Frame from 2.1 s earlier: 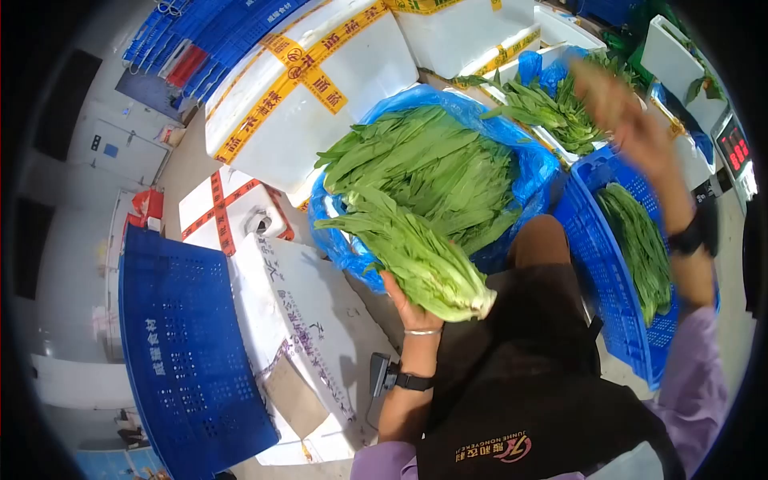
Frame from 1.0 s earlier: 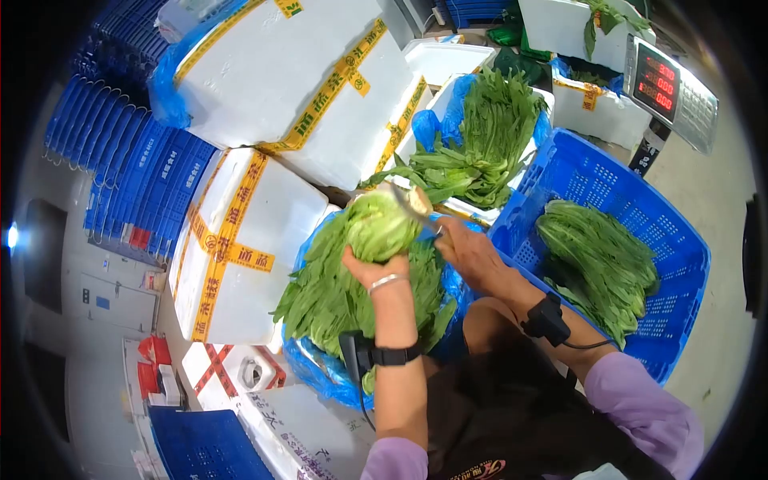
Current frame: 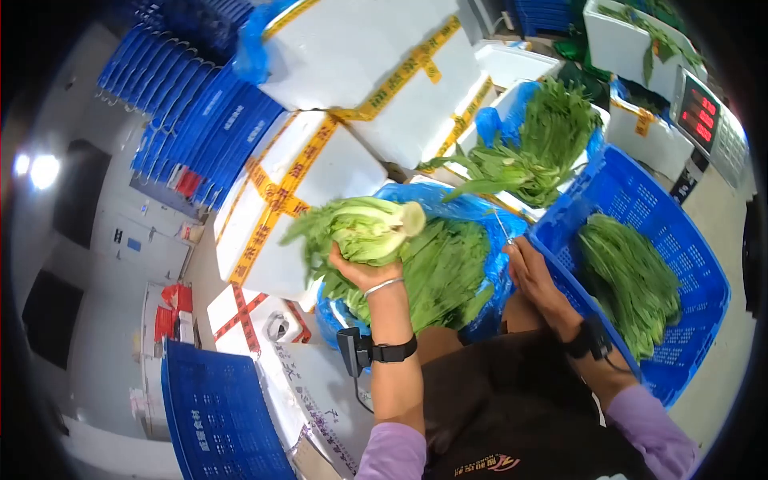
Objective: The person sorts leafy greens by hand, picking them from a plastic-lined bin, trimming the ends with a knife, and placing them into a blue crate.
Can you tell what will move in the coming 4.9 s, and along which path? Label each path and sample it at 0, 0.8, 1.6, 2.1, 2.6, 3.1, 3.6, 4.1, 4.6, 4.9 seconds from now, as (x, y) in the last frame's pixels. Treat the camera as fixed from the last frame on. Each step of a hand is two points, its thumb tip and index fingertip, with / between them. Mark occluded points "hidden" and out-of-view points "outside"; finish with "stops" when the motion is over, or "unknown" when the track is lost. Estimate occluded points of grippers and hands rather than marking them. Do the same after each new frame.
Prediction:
curved knife with wooden handle: (509, 239) (466, 322) (457, 330) (458, 332) (455, 336) (459, 335) (473, 332) (506, 345) (520, 397) (520, 397)
long-leaf lettuce head: (358, 230) (362, 298) (354, 312) (349, 319) (348, 324) (343, 325) (343, 312) (355, 308) (432, 265) (475, 261)
left hand: (336, 240)/(348, 211) (387, 309)/(391, 287) (380, 325)/(383, 301) (373, 331)/(378, 304) (375, 334)/(377, 308) (366, 337)/(364, 310) (372, 326)/(368, 307) (369, 321)/(362, 306) (455, 313)/(435, 291) (469, 320)/(458, 285)
right hand: (507, 248)/(508, 254) (468, 340)/(470, 323) (459, 348)/(464, 334) (458, 353)/(463, 338) (452, 353)/(457, 338) (457, 354)/(463, 340) (475, 347)/(479, 335) (506, 361)/(508, 349) (464, 349)/(479, 274) (507, 315)/(493, 274)

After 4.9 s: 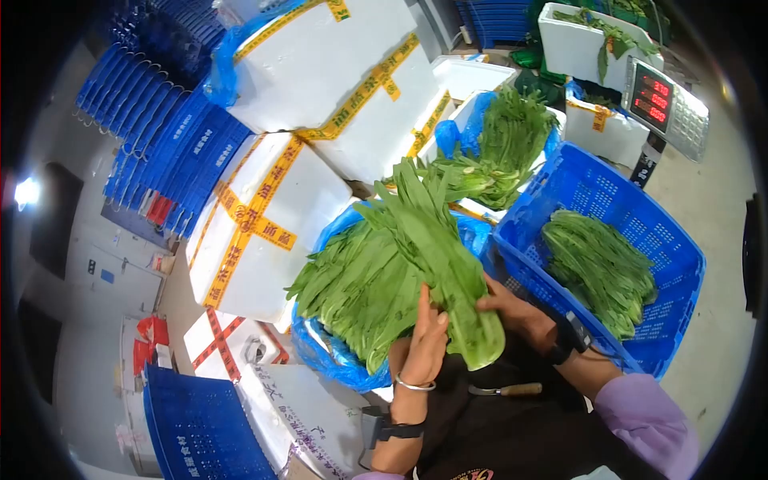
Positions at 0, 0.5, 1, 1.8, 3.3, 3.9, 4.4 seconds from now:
long-leaf lettuce head: (442, 264) (502, 256) (518, 246) (602, 258) stops
long-leaf lettuce head: hidden hidden hidden hidden (420, 279) (406, 306) (368, 293)
left hand: (440, 313)/(427, 284) (460, 316)/(461, 295) (481, 333)/(484, 313) (428, 336)/(433, 324) (389, 319)/(385, 310) (389, 361)/(375, 354) (337, 336)/(325, 329)
right hand: (478, 306)/(459, 272) (541, 270)/(500, 265) (564, 256)/(531, 255) (561, 258)/(560, 259) (556, 259)/(555, 240) (492, 297)/(483, 289) (481, 320)/(472, 315)

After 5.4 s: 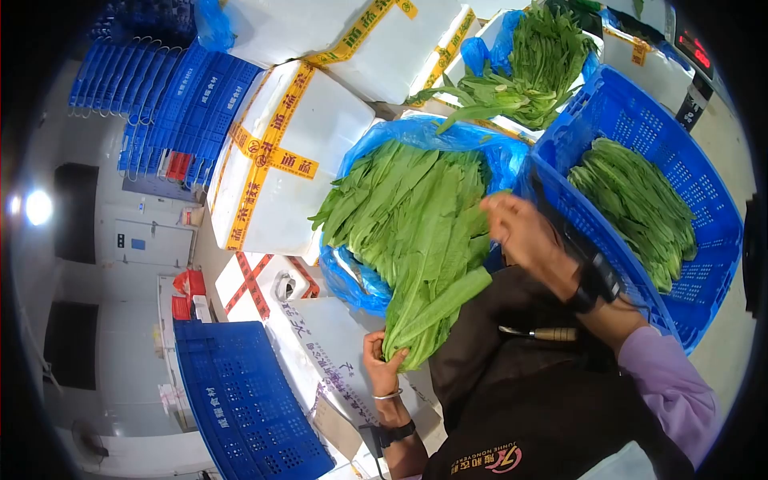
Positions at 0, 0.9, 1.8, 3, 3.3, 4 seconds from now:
long-leaf lettuce head: (434, 270) (428, 267) (431, 269) (424, 269) (427, 261) (401, 263)
left hand: (408, 350)/(386, 337) (404, 344)/(384, 329) (402, 344)/(385, 329) (398, 343)/(385, 327) (397, 341)/(384, 326) (372, 323)/(388, 303)
right hand: (490, 204)/(481, 212) (486, 243)/(482, 242) (490, 179)/(487, 187) (444, 226)/(444, 225) (446, 204)/(450, 209) (488, 126)/(475, 106)

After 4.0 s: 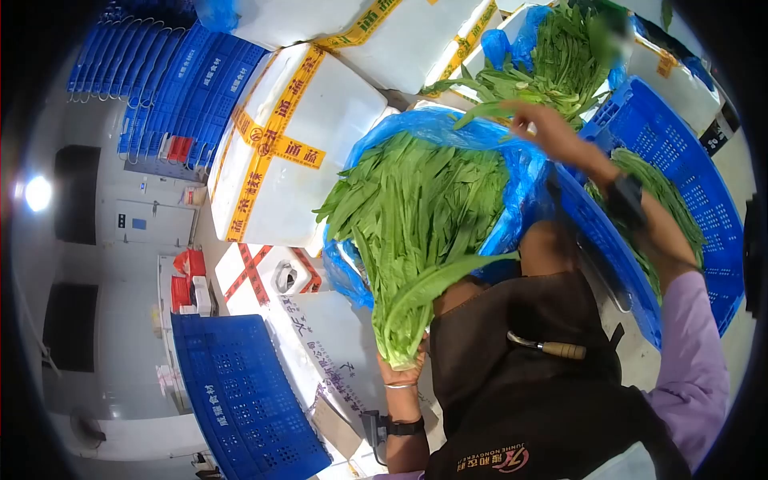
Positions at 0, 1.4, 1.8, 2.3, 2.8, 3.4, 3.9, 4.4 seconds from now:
long-leaf lettuce head: (410, 270) (578, 189) (687, 214) (676, 229) (652, 208) (640, 201) (653, 204) (653, 204)
long-leaf lettuce head: hidden hidden hidden hidden hidden (362, 193) (369, 186) (365, 213)
left hand: (377, 331)/(395, 312) (518, 307)/(526, 277) (499, 301)/(509, 281) (449, 293)/(458, 276) (437, 286)/(446, 268) (368, 251)/(353, 243) (371, 202)/(349, 186) (360, 220)/(356, 225)
right hand: (516, 132)/(504, 108) (626, 135)/(597, 129) (724, 184)/(704, 171) (684, 180)/(678, 172) (638, 165)/(645, 146) (637, 145)/(638, 126) (596, 150)/(594, 133) (508, 201)/(497, 193)

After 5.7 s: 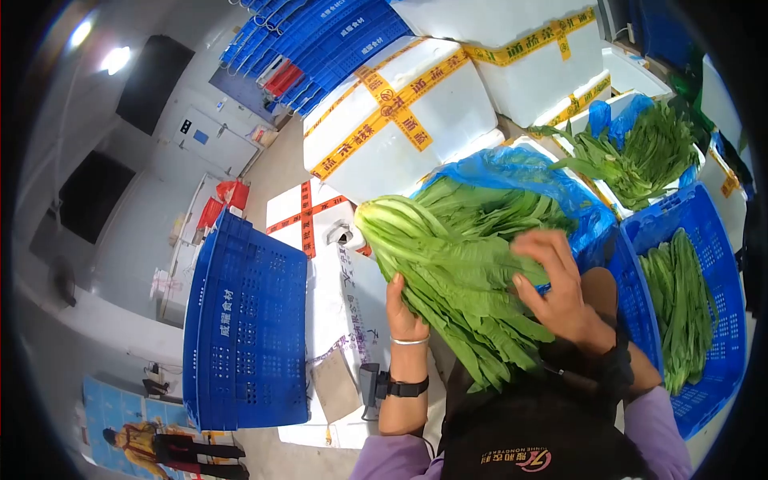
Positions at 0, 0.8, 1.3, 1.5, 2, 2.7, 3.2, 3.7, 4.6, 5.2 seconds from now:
curved knife with wooden handle: (562, 374) (562, 374) (562, 374) (562, 374) (562, 378) (596, 278) (587, 275) (623, 243) (551, 382) (551, 382)
long-leaf lettuce head: (446, 276) (505, 285) (481, 280) (481, 301) (441, 319) (480, 319) (539, 321) (507, 306) (640, 267) (688, 301)
single long lettuce leaf: (474, 256) (573, 217) (619, 175) stops
left hand: (398, 275)/(409, 249) (490, 288)/(469, 246) (419, 252)/(439, 232) (410, 256)/(428, 231) (414, 255)/(434, 224) (462, 278)/(483, 255) (545, 328)/(541, 279) (504, 314)/(483, 269) (666, 301)/(650, 219) (642, 264)/(624, 213)
right hand: (520, 278)/(519, 247) (587, 169)/(578, 155) (616, 107)/(619, 89) (586, 253)/(584, 249) (576, 387)/(570, 368) (600, 288)/(597, 272) (601, 282)/(618, 261) (631, 252)/(636, 252) (633, 330)/(639, 288) (707, 328)/(703, 321)

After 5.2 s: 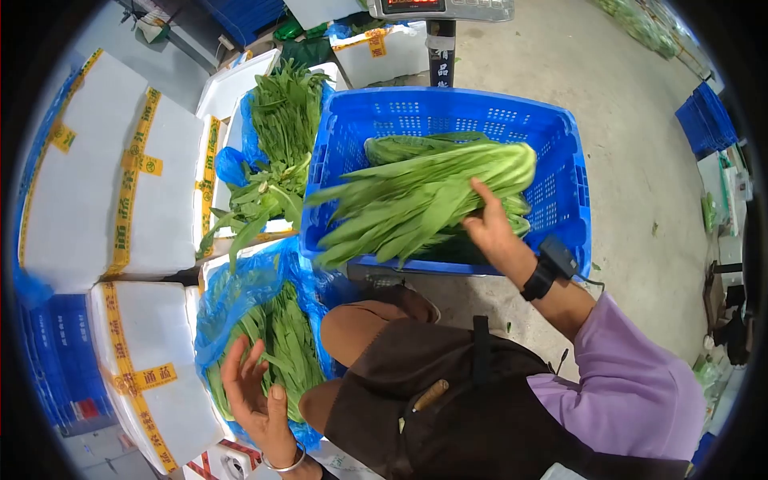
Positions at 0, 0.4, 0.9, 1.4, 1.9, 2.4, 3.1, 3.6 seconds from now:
long-leaf lettuce head: (426, 196) (461, 220) (447, 223) (447, 210) stops
left hand: (283, 385)/(237, 343) (288, 389)/(263, 360) (306, 391)/(289, 370) (313, 381)/(301, 360) (309, 394)/(300, 375) unknown
right hand: (473, 182)/(462, 179) (494, 236)/(489, 234) (514, 223)/(484, 194) (493, 231)/(477, 223) (440, 216)/(440, 213) (422, 197)/(421, 200) (396, 219)/(396, 218) (427, 175)/(420, 174)

